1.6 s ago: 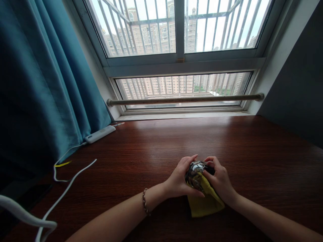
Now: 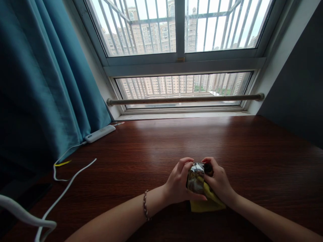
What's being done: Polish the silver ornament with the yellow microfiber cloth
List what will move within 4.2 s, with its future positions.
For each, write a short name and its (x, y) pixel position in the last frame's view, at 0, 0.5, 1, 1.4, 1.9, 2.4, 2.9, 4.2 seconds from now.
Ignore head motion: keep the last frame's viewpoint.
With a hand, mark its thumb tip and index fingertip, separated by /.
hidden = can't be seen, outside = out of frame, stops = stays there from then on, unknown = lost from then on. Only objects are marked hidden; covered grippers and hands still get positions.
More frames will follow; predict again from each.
shiny silver faceted ornament: (196, 177) (190, 164) (193, 177) (188, 177) (189, 173) (187, 175) (185, 175) (185, 173)
yellow microfiber cloth: (208, 195) (204, 193) (206, 192) (203, 190) (202, 185) (201, 179) stops
left hand: (206, 205)/(196, 164) (196, 178)/(188, 152) (186, 159)/(198, 175) (189, 161)/(199, 170) (188, 163)/(197, 163) (186, 156)/(194, 162) (184, 154)/(196, 161) (184, 154)/(192, 161)
right hand: (201, 172)/(203, 164) (200, 169)/(203, 162) (210, 167)/(212, 158) (201, 180)/(203, 172) (201, 184)/(187, 176) (199, 195)/(193, 182) (199, 189)/(186, 184) (204, 184)/(190, 181)

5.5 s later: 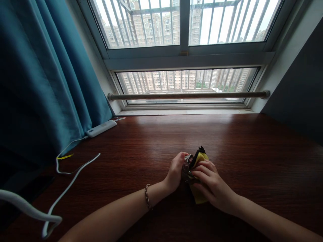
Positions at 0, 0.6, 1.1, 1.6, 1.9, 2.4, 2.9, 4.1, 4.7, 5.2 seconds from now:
shiny silver faceted ornament: (188, 169) (187, 168) (191, 164) (193, 167) (187, 159) (195, 169) hidden (186, 157) (183, 156) (186, 158)
yellow microfiber cloth: (200, 174) (200, 174) (202, 181) (203, 178) (198, 177) (204, 185) (202, 180) (199, 182) stops
left hand: (183, 154)/(190, 158) (183, 153)/(190, 158) (183, 155)/(190, 156) (201, 179)/(194, 157) (197, 169)/(190, 155) (201, 185)/(194, 156) unknown
right hand: (196, 185)/(191, 176) (195, 185)/(190, 177) (201, 172)/(206, 168) (207, 171)/(205, 163) (204, 182)/(197, 166) (209, 163)/(200, 153) (208, 163)/(200, 152) (205, 179)/(197, 163) (204, 179)/(195, 163) (198, 189)/(188, 172)

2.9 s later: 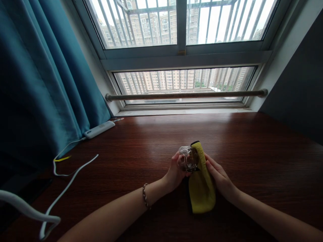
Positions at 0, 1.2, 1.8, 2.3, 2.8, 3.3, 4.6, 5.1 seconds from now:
shiny silver faceted ornament: hidden (184, 156) (181, 156) (185, 158) (184, 158) (177, 151) (181, 153) (180, 153)
yellow microfiber cloth: (201, 179) (197, 181) (197, 182) (196, 180) (197, 182) (203, 174) (218, 185) (206, 184)
right hand: (206, 162)/(198, 152) (204, 179)/(195, 162) (202, 178)/(193, 162) (197, 188)/(187, 172) (201, 173)/(199, 155) (214, 166)/(211, 155) (240, 152)/(241, 147) (198, 194)/(189, 180)

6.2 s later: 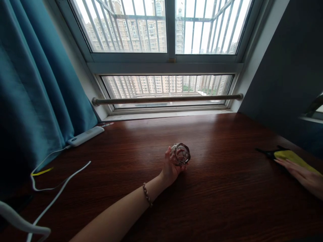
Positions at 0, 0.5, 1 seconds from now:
shiny silver faceted ornament: (180, 155) (183, 157) (187, 158)
yellow microfiber cloth: (293, 161) (288, 166) (288, 166)
left hand: (170, 147)/(183, 151) (180, 153)/(184, 150) (193, 170)/(178, 144)

